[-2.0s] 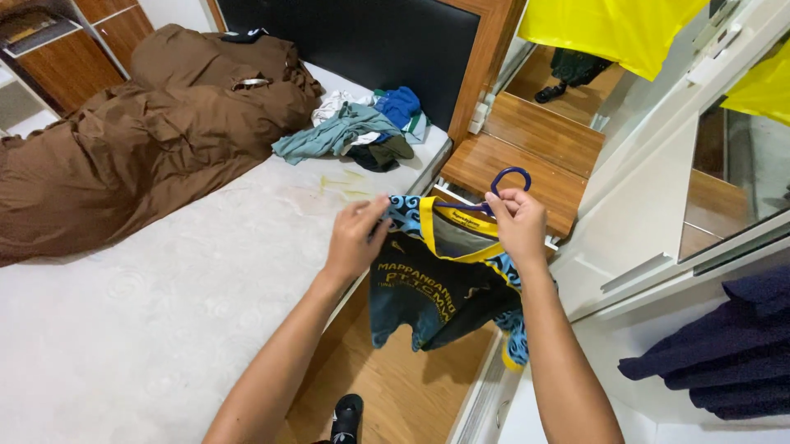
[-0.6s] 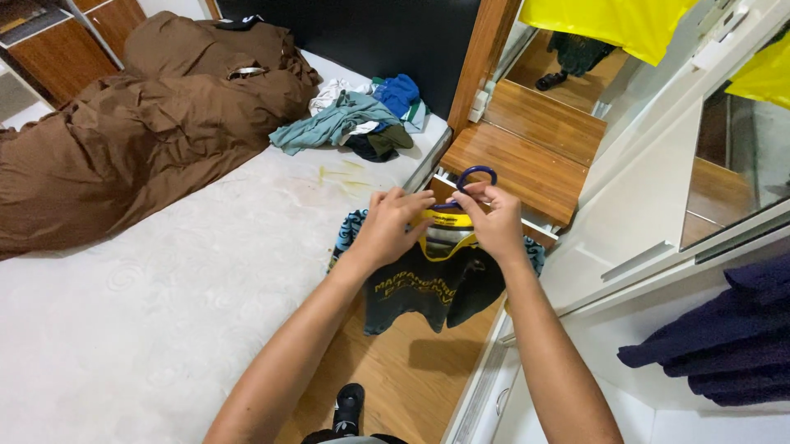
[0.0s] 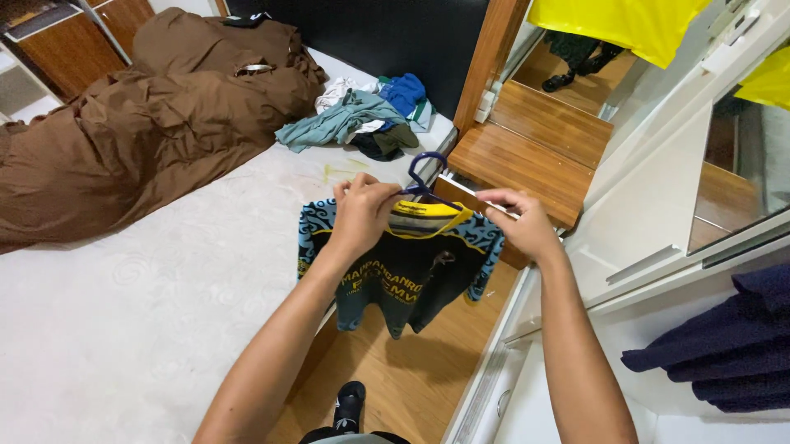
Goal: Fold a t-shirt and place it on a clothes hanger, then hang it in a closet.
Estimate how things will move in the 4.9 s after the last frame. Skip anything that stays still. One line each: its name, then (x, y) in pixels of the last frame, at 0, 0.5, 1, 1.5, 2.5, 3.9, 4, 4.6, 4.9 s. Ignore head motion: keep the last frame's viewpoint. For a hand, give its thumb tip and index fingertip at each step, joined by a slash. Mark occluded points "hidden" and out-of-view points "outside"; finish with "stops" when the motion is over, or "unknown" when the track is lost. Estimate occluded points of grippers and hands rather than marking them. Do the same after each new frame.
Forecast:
dark jersey with blue patterned sleeves and yellow collar: (401, 261) (390, 251) (393, 261) (385, 258) (406, 264) (456, 250) (454, 250) (456, 257) (451, 261)
dark blue plastic hanger: (420, 192) (397, 179) (388, 179) (388, 181) (421, 195) (523, 181) (521, 182) (503, 182) (497, 183)
left hand: (398, 200)/(400, 190) (383, 190)/(381, 183) (373, 190)/(371, 182) (372, 191)/(371, 184) (405, 205)/(408, 196) (341, 209)/(347, 204) (338, 204)/(345, 200) (399, 200)/(403, 187) (395, 200)/(402, 192)
right hand: (486, 209)/(479, 195) (467, 207)/(469, 205) (471, 209)/(472, 202) (472, 213)/(472, 210) (435, 216)/(441, 198) (525, 180)/(521, 186) (524, 181)/(521, 186) (506, 180)/(506, 183) (500, 182)/(496, 184)

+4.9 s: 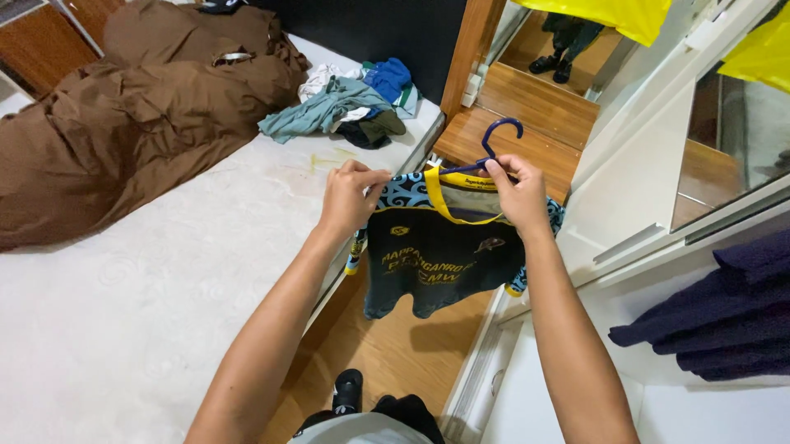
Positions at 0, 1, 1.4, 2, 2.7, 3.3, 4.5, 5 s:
dark jersey with blue patterned sleeves and yellow collar: (442, 244) (435, 249) (437, 250) (430, 251) (424, 256) (406, 253) (414, 250) (407, 254)
dark blue plastic hanger: (485, 163) (460, 172) (465, 171) (468, 174) (440, 184) (408, 185) (429, 176) (444, 175)
left hand: (382, 184)/(389, 176) (402, 190)/(404, 177) (403, 196)/(417, 181) (391, 191)/(392, 176) (431, 201)/(428, 180) (400, 192)/(400, 180) (385, 194)/(385, 177) (350, 199)/(352, 187)
right hand: (489, 161)/(485, 164) (463, 170)/(467, 170) (467, 169)/(467, 171) (467, 173)/(471, 173) (444, 185)/(452, 184) (468, 204)/(465, 189) (443, 188)/(443, 177) (457, 188)/(458, 179)

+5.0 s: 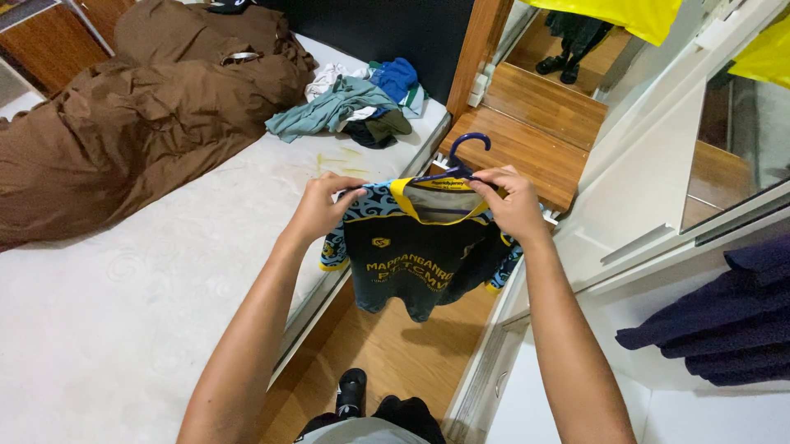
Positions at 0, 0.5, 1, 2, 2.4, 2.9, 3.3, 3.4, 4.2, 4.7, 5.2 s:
dark jersey with blue patterned sleeves and yellow collar: (420, 250) (425, 248) (434, 243) (384, 241) (359, 220) (331, 175) (338, 173) (336, 171) (335, 170) (340, 174) (342, 180)
dark blue plastic hanger: (459, 173) (462, 176) (476, 158) (414, 136) (395, 114) (406, 88) (416, 89) (418, 91) (415, 99) (405, 88) (406, 87)
left hand: (365, 194)/(367, 182) (388, 201)/(389, 182) (377, 195)/(392, 155) (357, 204)/(358, 146) (336, 185)/(336, 124) (295, 140)/(285, 97) (270, 131)/(277, 125) (257, 118)/(265, 108) (281, 110)/(281, 106) (326, 146)/(327, 87) (334, 145)/(333, 88)
right hand: (472, 185)/(473, 176) (477, 189)/(478, 179) (490, 174)/(488, 170) (395, 201)/(404, 141) (370, 190)/(356, 124) (365, 158)/(358, 94) (374, 154)/(373, 93) (377, 156)/(376, 96) (373, 161)/(374, 99) (370, 156)/(368, 94) (371, 154)/(366, 91)

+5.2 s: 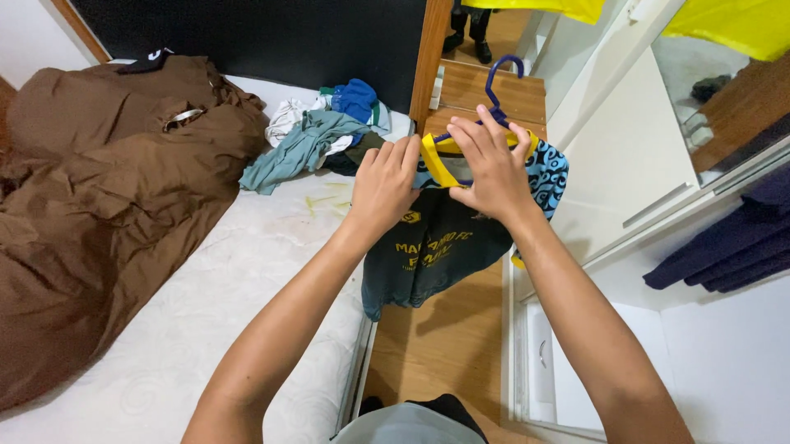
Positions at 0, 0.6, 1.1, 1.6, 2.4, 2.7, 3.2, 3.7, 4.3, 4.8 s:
dark jersey with blue patterned sleeves and yellow collar: (442, 228) (468, 227) (514, 215) (553, 211) (582, 220) (578, 215) (543, 200) (564, 193) (624, 214) (710, 222)
dark blue plastic hanger: (496, 116) (515, 119) (539, 106) (597, 102) (618, 110) (616, 106) (608, 92) (673, 105) (759, 125) outside
left hand: (415, 193)/(417, 136) (434, 194)/(441, 138) (462, 186)/(469, 132) (504, 181)/(517, 121) (527, 194)/(543, 142) (529, 191)/(543, 141) (512, 173)/(529, 117) (544, 171)/(574, 117) (612, 180)/(652, 131) (704, 187)/(766, 137)
right hand: (453, 191)/(449, 129) (466, 204)/(480, 133) (564, 187)/(596, 124) (596, 175)/(638, 115) (583, 199)/(632, 125) (540, 201)/(561, 134) (536, 170)/(547, 112) (576, 175)/(601, 119) (635, 189)/(674, 135) (722, 200)/(785, 142)

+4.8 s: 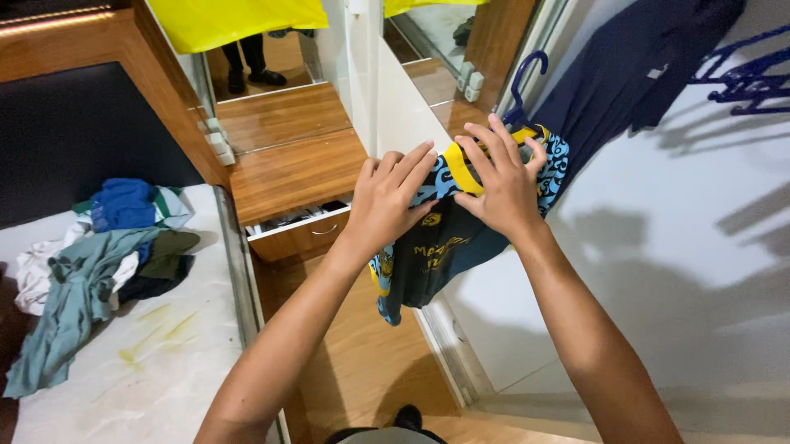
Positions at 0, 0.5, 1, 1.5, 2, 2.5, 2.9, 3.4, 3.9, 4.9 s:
dark jersey with blue patterned sleeves and yellow collar: (451, 232) (479, 199) (454, 158) (456, 137) (507, 121) (583, 96) (606, 89) (636, 62) (649, 31) (657, 16)
dark blue plastic hanger: (516, 116) (545, 88) (532, 68) (545, 46) (596, 32) (665, 2) outside outside outside outside
left hand: (430, 204)/(433, 151) (458, 181)/(471, 122) (453, 153)/(468, 98) (461, 138)/(477, 82) (503, 124)/(526, 68) (549, 108)/(570, 60) (565, 95)/(585, 49) (582, 74)/(602, 27) (601, 33)/outside outside
right hand: (457, 198)/(459, 140) (484, 177)/(487, 121) (478, 154)/(487, 98) (487, 142)/(500, 80) (529, 127)/(546, 69) (579, 107)/(595, 53) (597, 90)/(612, 31) (610, 71)/(637, 0) (627, 29)/outside outside

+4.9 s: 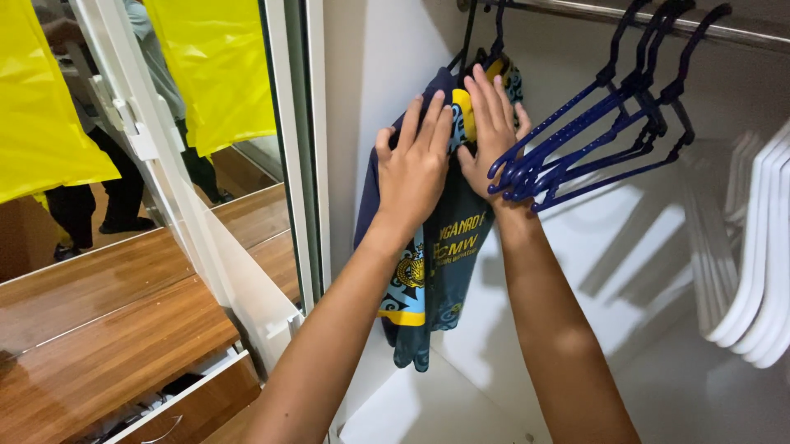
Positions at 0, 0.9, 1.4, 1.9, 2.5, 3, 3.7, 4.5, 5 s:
dark blue plastic hanger: (495, 52) (491, 85) stops
empty dark blue plastic hanger: (583, 121) (583, 121) (583, 121) (583, 121) (583, 121) (583, 121) (583, 121) (583, 121) (651, 142)
left hand: (440, 149)/(445, 108) (415, 241)/(402, 196) (350, 277)/(348, 240) (406, 316)/(352, 251) (344, 292)/(335, 252) (358, 280)/(361, 243) (407, 284)/(402, 240) (536, 219)/(557, 167) (541, 215)/(568, 174)
right hand: (460, 151)/(468, 79) (428, 207)/(424, 152) (400, 234)/(371, 203) (398, 245)/(375, 230) (387, 242)/(369, 223) (389, 250)/(373, 227) (433, 262)/(429, 240) (540, 223)/(564, 176) (547, 233)/(578, 180)

